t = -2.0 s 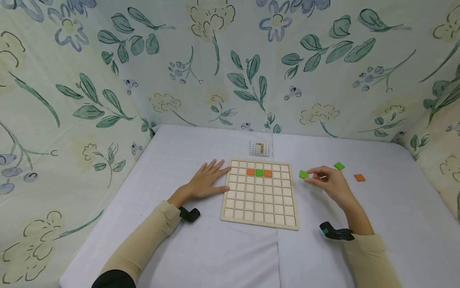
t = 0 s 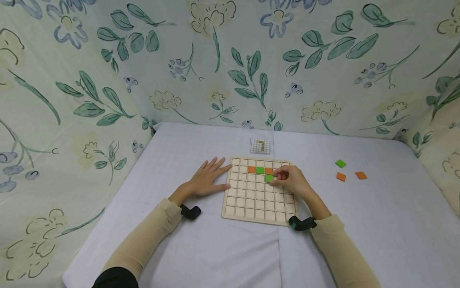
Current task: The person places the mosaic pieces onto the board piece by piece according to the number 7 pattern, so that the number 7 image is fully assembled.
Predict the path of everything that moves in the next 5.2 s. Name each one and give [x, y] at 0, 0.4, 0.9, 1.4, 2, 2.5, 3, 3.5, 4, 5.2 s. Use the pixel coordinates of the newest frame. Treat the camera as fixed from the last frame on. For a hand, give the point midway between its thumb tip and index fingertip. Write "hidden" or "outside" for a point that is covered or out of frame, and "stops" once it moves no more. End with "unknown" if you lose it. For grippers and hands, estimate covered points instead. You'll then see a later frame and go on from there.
right hand: [276, 181] [276, 181] [276, 180] [280, 174] [309, 168] [335, 170] [350, 174] [349, 176] stops

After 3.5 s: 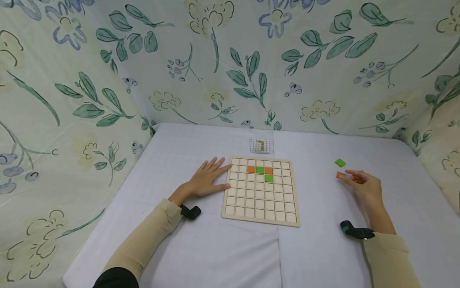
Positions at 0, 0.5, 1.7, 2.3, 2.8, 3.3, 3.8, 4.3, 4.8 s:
orange square mosaic tile: [340, 175] [340, 176] [340, 175] [322, 170] [302, 172] [285, 176] [273, 182] [270, 186] [269, 187]
right hand: [349, 175] [347, 177] [347, 176] [329, 173] [309, 174] [291, 178] [279, 185] [275, 188] [274, 188]

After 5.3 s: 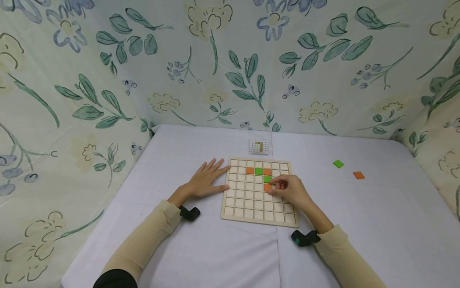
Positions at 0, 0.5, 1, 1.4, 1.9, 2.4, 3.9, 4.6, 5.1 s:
green square mosaic tile: [338, 163] [338, 163] [338, 163] [338, 163] [338, 163] [339, 163] [343, 161] [331, 163] [314, 171]
right hand: [273, 189] [286, 178] [312, 169] [333, 165] [347, 163] [346, 164] [349, 164] [338, 166] [321, 174]

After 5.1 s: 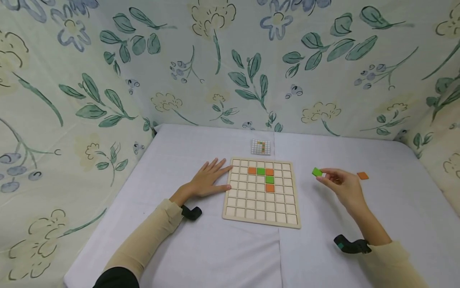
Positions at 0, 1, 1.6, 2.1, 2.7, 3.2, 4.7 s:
green square mosaic tile: [317, 172] [283, 189] [272, 195] stops
right hand: [323, 175] [289, 192] [279, 198] [277, 198] [276, 199] [276, 198] [350, 171]

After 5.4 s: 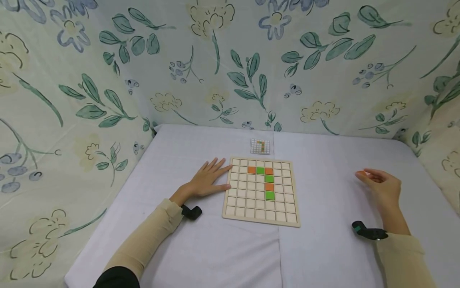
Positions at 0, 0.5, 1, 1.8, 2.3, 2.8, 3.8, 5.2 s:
orange square mosaic tile: [361, 173] [361, 173] [361, 173] [362, 174] [362, 173] [350, 169] [311, 176] [274, 201]
right hand: [365, 173] [368, 173] [365, 175] [370, 176] [368, 175] [358, 173] [318, 178] [278, 203]

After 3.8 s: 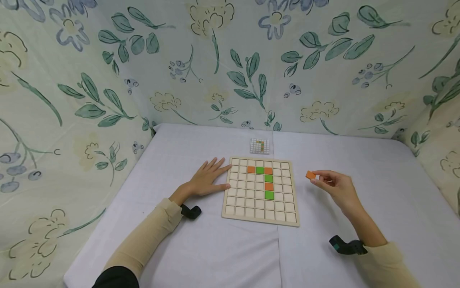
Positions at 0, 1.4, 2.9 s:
orange square mosaic tile: [310, 175] [273, 200] [270, 205]
right hand: [317, 177] [278, 203] [276, 208]

